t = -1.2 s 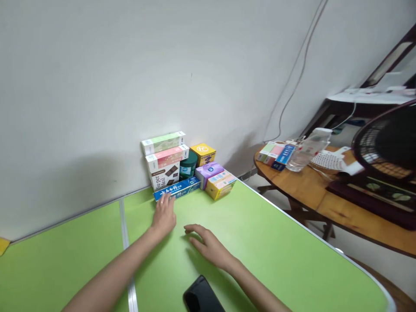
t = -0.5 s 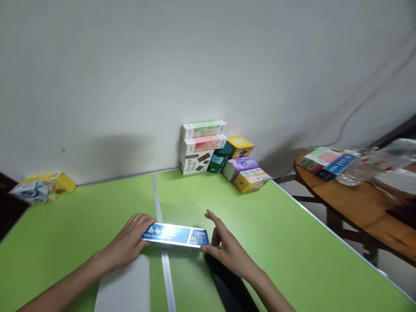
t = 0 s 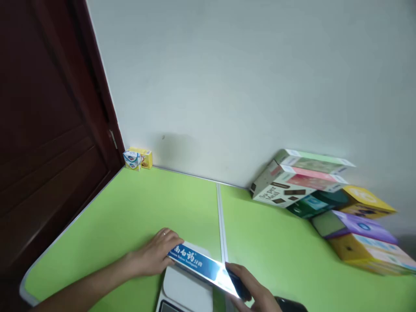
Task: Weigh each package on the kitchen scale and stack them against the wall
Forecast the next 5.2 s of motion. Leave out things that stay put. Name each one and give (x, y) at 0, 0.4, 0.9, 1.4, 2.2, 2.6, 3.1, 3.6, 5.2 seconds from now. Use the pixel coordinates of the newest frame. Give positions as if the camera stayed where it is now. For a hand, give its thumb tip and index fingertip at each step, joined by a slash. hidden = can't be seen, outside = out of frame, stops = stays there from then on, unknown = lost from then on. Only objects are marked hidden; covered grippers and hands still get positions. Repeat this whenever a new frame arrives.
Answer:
blue toothpaste box: (207, 269) (193, 256) (173, 173) (168, 167) (165, 165) stops
orange and yellow soap pack: (370, 255) (370, 255) (370, 255) (370, 255) (370, 255) (370, 255) (366, 248) (344, 278) (177, 239)
left hand: (169, 259)/(184, 247) (159, 249)/(167, 232) (161, 193)/(163, 175) (165, 181)/(165, 165) unknown

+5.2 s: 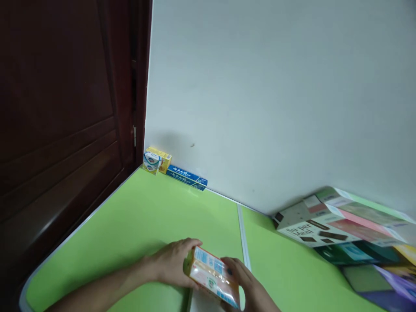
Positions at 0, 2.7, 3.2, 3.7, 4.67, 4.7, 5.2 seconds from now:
orange and yellow soap pack: (213, 276) (146, 168) stops
purple tissue pack: (384, 286) (384, 286) (384, 286) (370, 300) outside outside (223, 286)
left hand: (198, 294)/(201, 242) (253, 287)/(259, 299) outside/(398, 311) outside/(351, 272) outside/(200, 255) outside/(197, 252) (196, 297)/(196, 245)
right hand: (227, 300)/(218, 261) (280, 310)/(264, 285) outside outside outside/(260, 304) outside/(264, 302) (236, 310)/(228, 268)

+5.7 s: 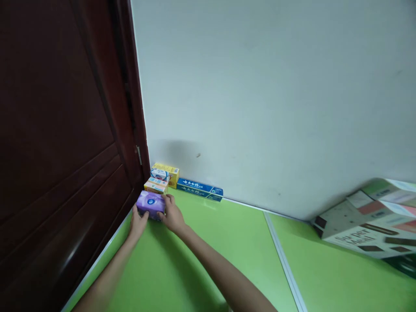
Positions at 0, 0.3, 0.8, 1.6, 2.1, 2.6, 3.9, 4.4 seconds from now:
purple tissue pack: (151, 205) (151, 198) (149, 196) hidden hidden (150, 200) stops
pink and white toothpaste box: (393, 215) (393, 215) (393, 215) (393, 215) (393, 215) outside outside (209, 188)
left hand: (147, 210)/(138, 200) (147, 202)/(138, 193) (149, 201)/(133, 191) outside outside/(402, 240) (406, 252)/(384, 225) outside/(221, 311) (204, 213)/(196, 192)
right hand: (159, 215)/(160, 198) (158, 206)/(157, 196) (157, 207)/(157, 193) outside outside outside outside (227, 198)/(225, 192)

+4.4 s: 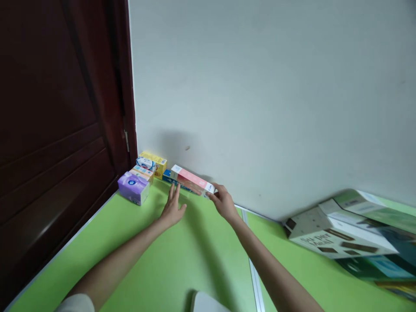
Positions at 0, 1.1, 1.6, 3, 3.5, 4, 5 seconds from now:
pink and white toothpaste box: (192, 181) (185, 173) (182, 176) stops
light green and white toothpaste box: (380, 209) (380, 209) (380, 209) (380, 209) (380, 209) (409, 210) outside
left hand: (184, 205)/(179, 184) (180, 194)/(178, 178) (176, 182)/(176, 183) outside (363, 272)/(360, 243) unknown
right hand: (208, 192)/(208, 186) (201, 183)/(200, 176) (196, 187)/(198, 181) outside outside/(412, 267) outside outside

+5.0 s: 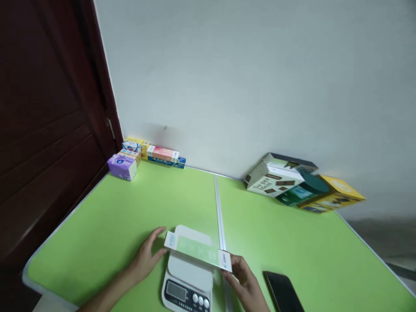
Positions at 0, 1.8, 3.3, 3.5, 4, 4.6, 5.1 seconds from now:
light green and white toothpaste box: (198, 251) (163, 149) stops
black and silver R&O box: (291, 163) (291, 163) (286, 173) (264, 193) (198, 251) (187, 197) (164, 142)
left hand: (163, 249)/(163, 229) (161, 143)/(155, 141) (268, 176)/(265, 163) (246, 190)/(239, 177) (169, 251)/(169, 228) (162, 188)/(163, 182) (153, 144)/(148, 138)
right hand: (226, 268)/(228, 268) (178, 159)/(179, 155) (312, 181)/(316, 176) (291, 203)/(291, 195) (224, 266)/(221, 247) (206, 200)/(202, 198) (176, 144)/(178, 145)

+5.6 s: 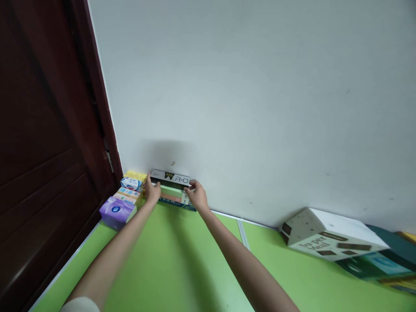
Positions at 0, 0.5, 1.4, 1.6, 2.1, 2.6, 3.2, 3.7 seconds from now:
white Super Meal box: (333, 236) (333, 236) (357, 246) (378, 267) outside outside (173, 222) hidden
left hand: (158, 182)/(151, 172) (204, 233)/(209, 226) (347, 260)/(347, 242) (369, 279)/(368, 259) outside outside (161, 257)/(153, 229) unknown
right hand: (186, 187)/(188, 184) (220, 250)/(212, 241) (413, 291)/(392, 261) outside outside outside (183, 241)/(189, 213) unknown

